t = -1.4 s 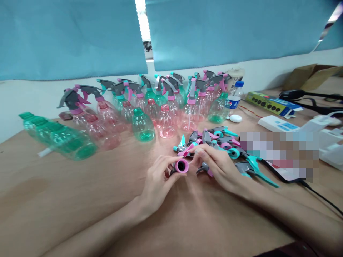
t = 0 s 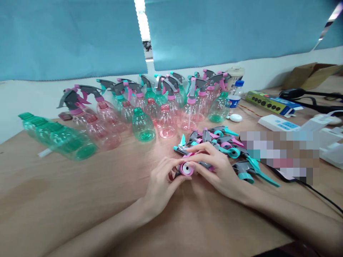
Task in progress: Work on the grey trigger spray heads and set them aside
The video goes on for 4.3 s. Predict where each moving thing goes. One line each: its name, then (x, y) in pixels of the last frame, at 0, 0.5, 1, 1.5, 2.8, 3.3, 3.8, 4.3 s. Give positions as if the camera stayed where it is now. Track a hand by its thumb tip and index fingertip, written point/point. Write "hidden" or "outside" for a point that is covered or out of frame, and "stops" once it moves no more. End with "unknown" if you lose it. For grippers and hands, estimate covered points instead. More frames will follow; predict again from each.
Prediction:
grey spray head with pink collar: (184, 168) (183, 169) (183, 171) (182, 171) (184, 170) (193, 142) (196, 140) (196, 139)
left hand: (190, 175)/(188, 165) (187, 175)/(189, 164) (186, 176)/(190, 166) (185, 174)/(188, 166) (186, 175)/(188, 164) (197, 147)/(200, 133) (201, 157)/(205, 142) (200, 153)/(196, 134)
right hand: (192, 163)/(184, 162) (195, 171)/(187, 161) (195, 174)/(185, 159) (191, 171)/(181, 151) (193, 167)/(188, 158) (237, 143)/(240, 139) (249, 184)/(243, 155) (244, 187)/(233, 171)

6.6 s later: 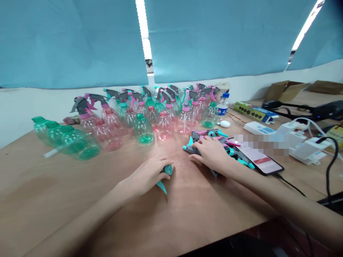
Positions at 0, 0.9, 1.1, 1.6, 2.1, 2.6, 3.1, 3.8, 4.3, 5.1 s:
grey spray head with teal collar: (165, 173) (165, 165) (165, 165) (164, 165) (164, 165) (166, 167) (166, 167) (168, 168) (169, 172) (168, 169)
small white gasket: hidden (167, 159) (167, 159) (166, 159) (167, 159) (170, 163) (169, 162) (171, 164) (174, 168) (184, 151)
left hand: (169, 174)/(175, 169) (170, 164)/(170, 152) (170, 165)/(170, 152) (170, 163)/(168, 151) (170, 164)/(170, 153) (170, 167)/(170, 154) (171, 166)/(170, 157) (173, 168)/(172, 160) (174, 171)/(172, 166) (175, 170)/(172, 161)
right hand: (191, 155)/(195, 148) (195, 138)/(196, 136) (197, 139)/(196, 138) (188, 140)/(187, 140) (171, 167)/(169, 162) (171, 170)/(168, 161) (173, 168)/(170, 161) (173, 170)/(171, 163) (170, 176)/(176, 171) (180, 153)/(180, 153)

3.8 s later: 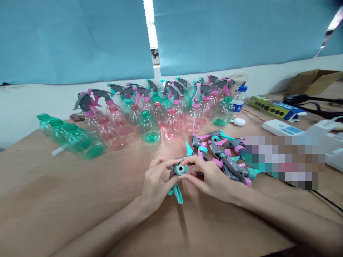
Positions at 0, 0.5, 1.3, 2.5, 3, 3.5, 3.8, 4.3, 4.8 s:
small white gasket: (181, 168) (185, 174) (196, 154) (184, 169) (182, 171) (179, 169) stops
left hand: (183, 173)/(181, 164) (185, 178)/(182, 171) (184, 175)/(181, 165) (181, 173)/(181, 161) (185, 176)/(185, 165) (184, 175)/(182, 163) stops
right hand: (183, 177)/(181, 168) (180, 183)/(186, 177) (191, 157)/(190, 156) (188, 168)/(191, 175) (190, 166)/(195, 164) (189, 170)/(185, 170) (187, 171)/(185, 172) (184, 170)/(180, 167) (186, 171)/(183, 167)

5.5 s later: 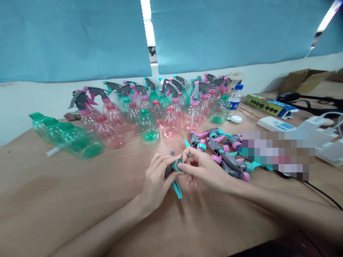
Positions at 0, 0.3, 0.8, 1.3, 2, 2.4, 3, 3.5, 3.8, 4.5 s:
grey spray head with teal collar: (174, 170) (176, 171) (175, 172) (170, 171) (130, 174) (125, 175) stops
grey spray head with teal collar: hidden hidden hidden hidden (196, 154) (196, 154) (186, 156) (179, 161) (181, 165) (179, 168)
small white gasket: (180, 164) (179, 164) (177, 165) (176, 165) (137, 171) stops
left hand: (183, 170)/(183, 160) (183, 171)/(183, 161) (184, 172)/(183, 162) (180, 171)/(177, 158) (135, 173)/(142, 160) (179, 160)/(180, 156) (177, 163)/(184, 154) (185, 166)/(177, 162) (182, 167)/(186, 158) (180, 174)/(184, 164)
right hand: (179, 166)/(183, 164) (186, 169)/(181, 167) (181, 167)/(182, 166) (183, 168)/(180, 168) (212, 151)/(208, 146) (212, 171)/(209, 157) (209, 167)/(211, 159) (204, 156)/(199, 155) (193, 159)/(187, 159) (190, 172)/(184, 168)

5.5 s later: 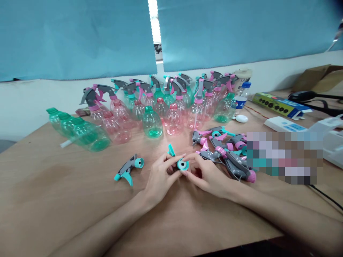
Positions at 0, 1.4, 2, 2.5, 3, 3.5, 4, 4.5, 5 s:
small white gasket: (183, 164) hidden (186, 165) (185, 166) (185, 164) (187, 168) (195, 152) (193, 158) (190, 164)
left hand: (182, 169)/(187, 159) (188, 171)/(191, 166) (187, 170)/(191, 159) (188, 169)/(190, 164) (188, 169)/(192, 159) (187, 169)/(191, 163) (182, 164)/(184, 156) (182, 165)/(184, 155) (187, 170)/(190, 160)
right hand: (186, 173)/(183, 163) (186, 166)/(189, 166) (193, 165)/(187, 164) (191, 167)/(184, 162) (188, 166)/(184, 164) (188, 168)/(191, 170) (196, 154)/(196, 157) (192, 158)/(196, 157) (191, 165)/(192, 160)

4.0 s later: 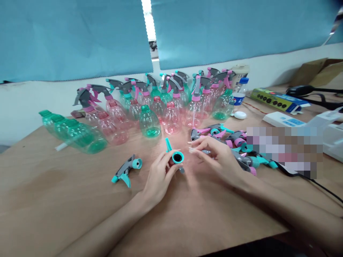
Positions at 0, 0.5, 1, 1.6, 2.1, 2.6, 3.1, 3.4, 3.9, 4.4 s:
grey spray head with teal collar: (176, 158) (176, 158) (182, 163) (184, 167) (182, 166) (179, 164) (179, 162) (180, 163) (175, 162) (147, 161)
small white gasket: (192, 151) (191, 157) (188, 163) (187, 168) (186, 167) (185, 166) (183, 164) (184, 166) (179, 163) (148, 161)
left hand: (181, 163)/(182, 155) (181, 164)/(183, 155) (186, 170)/(188, 159) (190, 174)/(189, 168) (188, 173)/(188, 162) (185, 171)/(188, 162) (182, 169)/(186, 155) (184, 170)/(188, 157) (178, 168)/(181, 158) (148, 164)/(152, 154)
right hand: (194, 153)/(194, 156) (190, 158)/(194, 156) (188, 164)/(190, 160) (187, 164)/(182, 156) (192, 167)/(192, 169) (190, 168)/(190, 166) (187, 166)/(185, 162) (187, 168)/(184, 166) (185, 168)/(187, 172) (187, 166)/(185, 162)

